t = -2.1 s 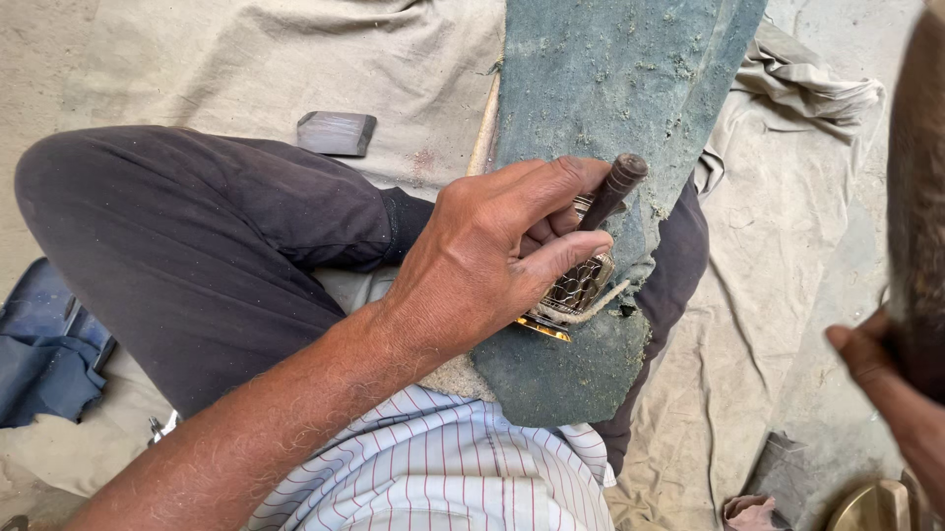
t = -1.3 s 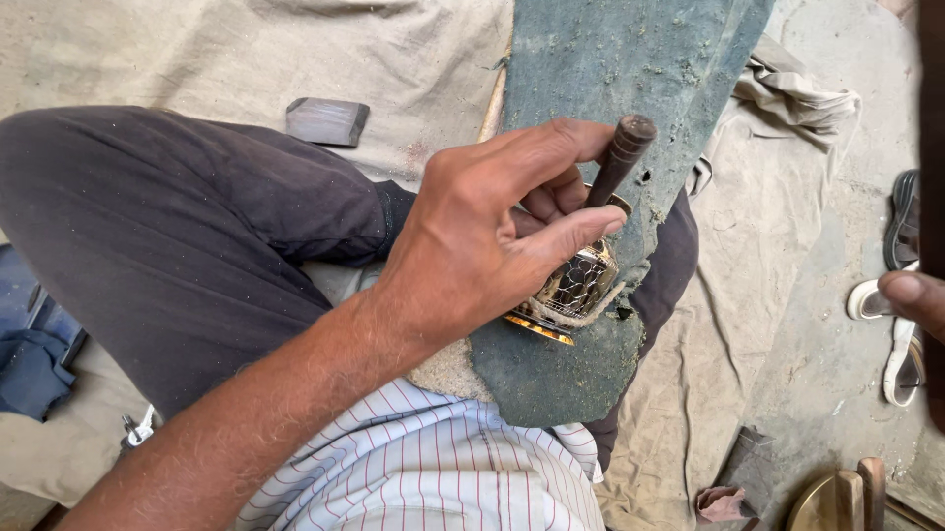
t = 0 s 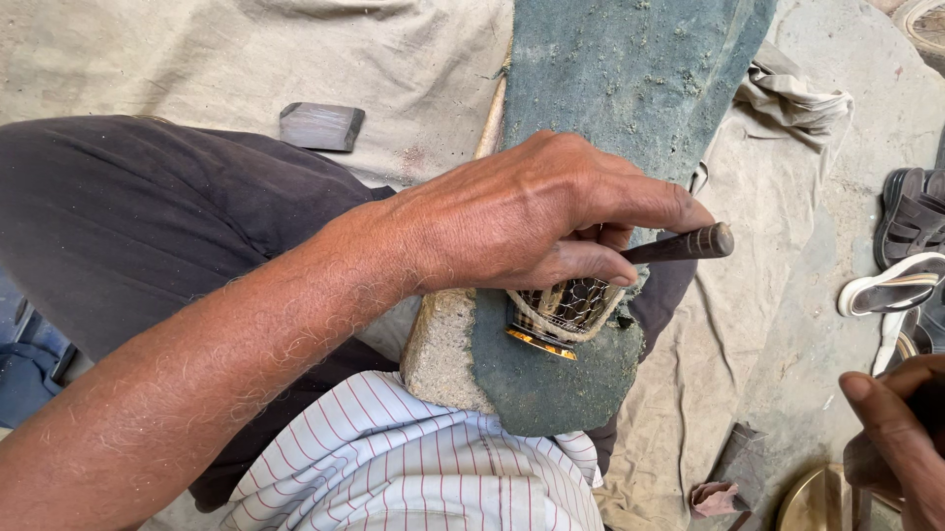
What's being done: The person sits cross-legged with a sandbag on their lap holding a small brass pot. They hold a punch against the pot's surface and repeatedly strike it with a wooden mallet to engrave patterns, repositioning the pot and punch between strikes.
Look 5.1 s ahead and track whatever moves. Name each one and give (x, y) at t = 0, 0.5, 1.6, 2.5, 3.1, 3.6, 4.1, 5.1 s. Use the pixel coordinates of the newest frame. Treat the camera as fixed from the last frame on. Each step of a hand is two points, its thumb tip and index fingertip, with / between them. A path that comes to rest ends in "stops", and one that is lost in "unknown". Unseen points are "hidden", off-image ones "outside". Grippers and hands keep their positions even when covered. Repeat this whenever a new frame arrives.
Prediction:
dark metal punch: (673, 248) (641, 197) (681, 255) (579, 193) (560, 286) (673, 272) (686, 294) (691, 320)
wooden mallet stick: (908, 442) (935, 256) (902, 309) (746, 385) (702, 377) (669, 370) (753, 372) (714, 368)
left hand: (636, 287)/(712, 221) (621, 256)/(653, 176) (644, 290)/(689, 240) (593, 247)/(616, 194) (568, 326)/(570, 266) (646, 307)/(695, 249) (641, 317)/(713, 279) (640, 314)/(707, 302)
right hand: (848, 381)/(873, 412) (843, 358)/(878, 382) (810, 377)/(834, 369) (659, 399)/(702, 375) (589, 405)/(608, 382) (635, 431)/(669, 365) (668, 407)/(693, 404) (676, 398)/(708, 384)

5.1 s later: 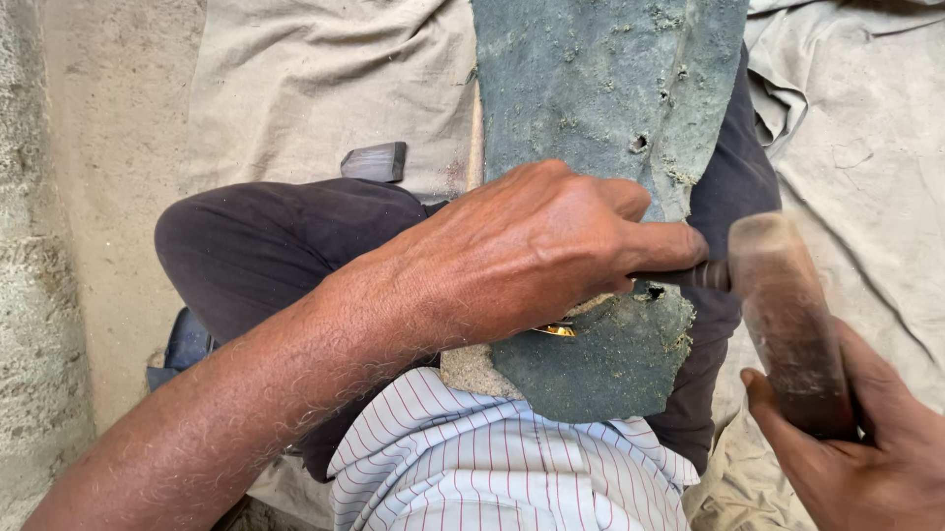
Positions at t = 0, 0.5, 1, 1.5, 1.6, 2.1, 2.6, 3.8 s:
dark metal punch: (676, 274) (551, 153) (530, 298) (520, 307) (532, 322) (503, 304) (475, 248) (687, 332)
wooden mallet stick: (794, 332) (833, 375) hidden hidden hidden hidden (677, 396) (788, 397)
small engraved brass pot: (558, 323) (558, 323) (558, 323) (559, 260) (561, 262) (562, 260) (543, 185) (543, 185)
left hand: (618, 276)/(692, 252) (581, 228)/(592, 120) (514, 336)/(519, 288) (512, 334)/(515, 291) (521, 341)/(526, 299) (520, 333)/(519, 290) (511, 290)/(506, 258) (686, 309)/(693, 323)
right hand: (748, 372)/(790, 351) (740, 393)/(787, 347) (579, 363)/(595, 327) (576, 334)/(589, 315) (574, 333)/(586, 314) (588, 334)/(591, 316) (644, 399)/(696, 322) (719, 370)/(749, 375)

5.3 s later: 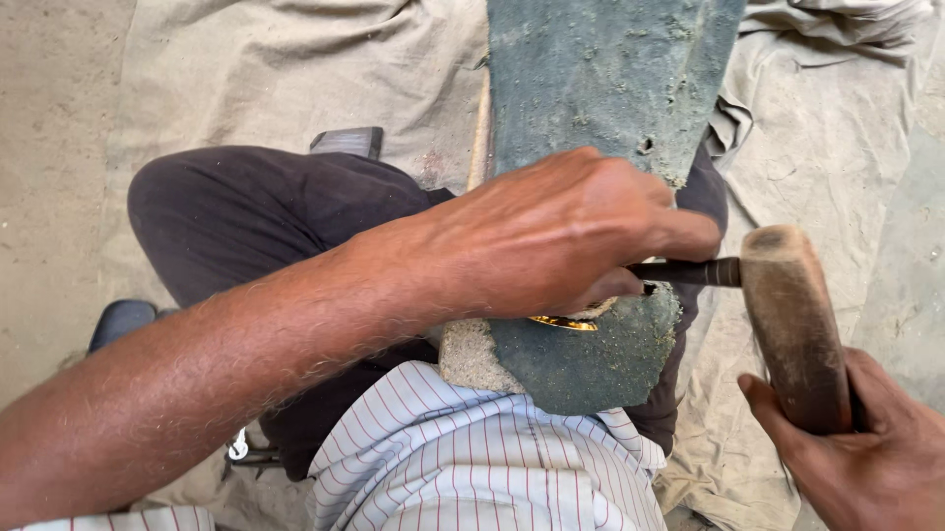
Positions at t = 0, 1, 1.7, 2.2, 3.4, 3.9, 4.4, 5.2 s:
dark metal punch: (679, 271) (664, 240) (696, 319) (681, 359) (607, 247) (561, 232) (641, 244) (680, 219)
wooden mallet stick: (797, 336) outside (841, 415) (841, 485) outside outside outside (842, 358)
left hand: (647, 288)/(700, 246) (640, 281)/(659, 225) (691, 292)/(682, 294) (683, 341)/(663, 334) (603, 282)/(600, 221) (590, 264)/(560, 231) (629, 284)/(636, 231) (658, 268)/(689, 206)
right hand: (771, 397)/(794, 378) (873, 308)/(888, 285) (723, 372)/(749, 372) (739, 385)/(776, 388) (898, 291)/(909, 265) (899, 225)/(912, 208) (867, 300)/(886, 287) (721, 366)/(763, 352)

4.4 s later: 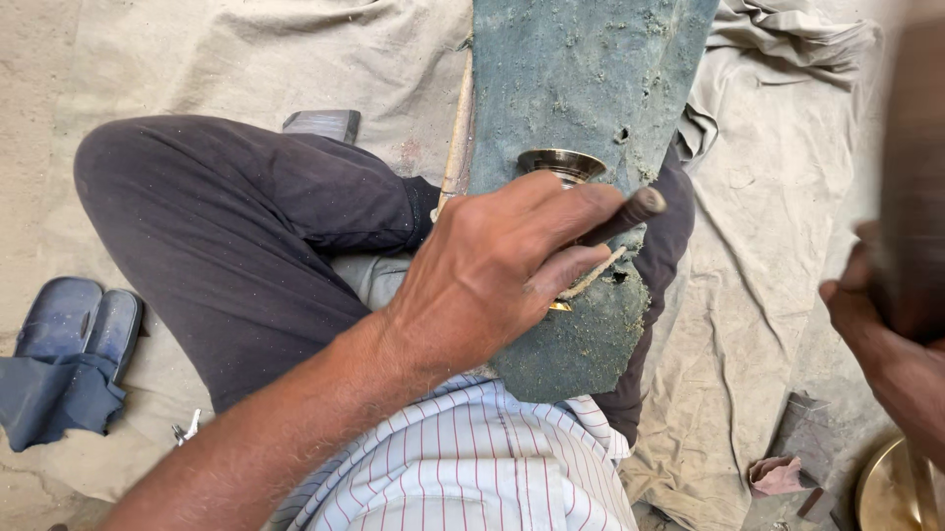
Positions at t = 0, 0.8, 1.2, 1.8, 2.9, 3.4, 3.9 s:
dark metal punch: (617, 223) (655, 195) (621, 200) (656, 299) (628, 170) (668, 219) (668, 285)
wooden mallet stick: (916, 192) (796, 347) (756, 309) (790, 397) (848, 172) (829, 290) (778, 361)
left hand: (604, 263)/(613, 209) (633, 244)/(664, 182) (606, 255)/(627, 181) (614, 306)/(668, 284) (620, 223)/(635, 159) (633, 256)/(668, 202) (625, 284)/(686, 264)
right hand: (817, 297)/(833, 286) (686, 355)/(725, 342) (660, 352)/(690, 321) (688, 373)/(713, 376) (768, 272)/(803, 237) (741, 316)/(770, 294) (676, 352)/(713, 342)

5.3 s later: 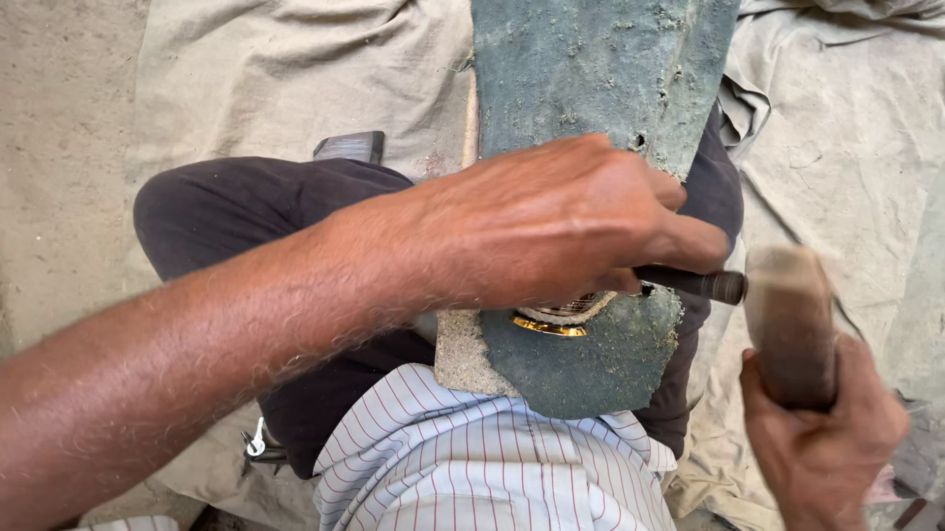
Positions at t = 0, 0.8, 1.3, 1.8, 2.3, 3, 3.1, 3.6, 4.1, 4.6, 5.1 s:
dark metal punch: (685, 280) (623, 225) (570, 200) (592, 208) (693, 292) (692, 279) (684, 277) (688, 298) (588, 148) (560, 176) (655, 191)
wooden mallet stick: (791, 332) (886, 180) outside (859, 74) (808, 332) (858, 412) (787, 333) (872, 379) (735, 338) (711, 320) outside
left hand: (648, 292)/(699, 258) (609, 271)/(629, 204) (596, 243)/(572, 196) (615, 249)/(607, 188) (649, 289)/(693, 265) (641, 266)/(694, 249) (636, 276)/(688, 247) (642, 281)/(690, 275) (599, 214)/(608, 142) (581, 228)/(568, 163) (628, 244)/(679, 156)
right hand: (748, 350)/(789, 341) (841, 268)/(880, 230) (891, 258)/(933, 242) (885, 205)/(913, 210) (701, 382)/(740, 361) (768, 383)/(789, 386) (761, 397)/(785, 392) (756, 396)/(788, 394) (676, 357)/(690, 342) (675, 332)/(683, 315) (803, 328)/(823, 291)

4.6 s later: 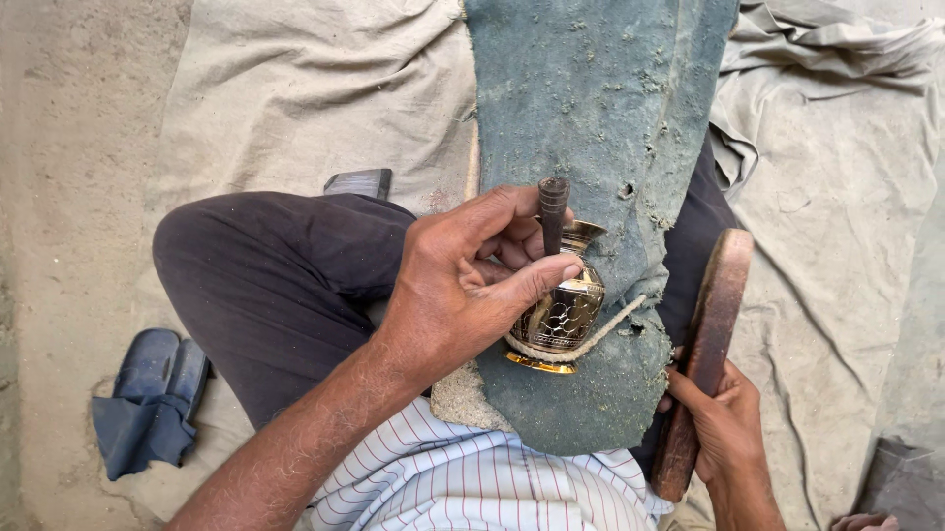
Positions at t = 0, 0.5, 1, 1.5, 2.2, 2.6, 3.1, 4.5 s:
dark metal punch: (552, 221) (639, 238) (626, 243) (559, 231) (511, 227) (518, 234) (574, 227) (602, 235)
wooden mallet stick: (704, 358) (920, 284) outside (865, 73) (859, 68) (759, 64) (887, 67) (798, 182)
left hand: (571, 269)/(560, 209) (615, 286)/(660, 207) (602, 289)/(629, 219) (575, 277)/(556, 215) (550, 252)/(522, 229) (557, 258)/(518, 239) (589, 273)/(569, 218) (588, 281)/(611, 208)
right hand: (669, 370)/(677, 353) (790, 370)/(808, 334) (890, 339)/(924, 328) (868, 234)/(902, 231) (860, 194)/(895, 177) (812, 166)/(845, 140) (800, 196)/(831, 163) (881, 286)/(902, 265)

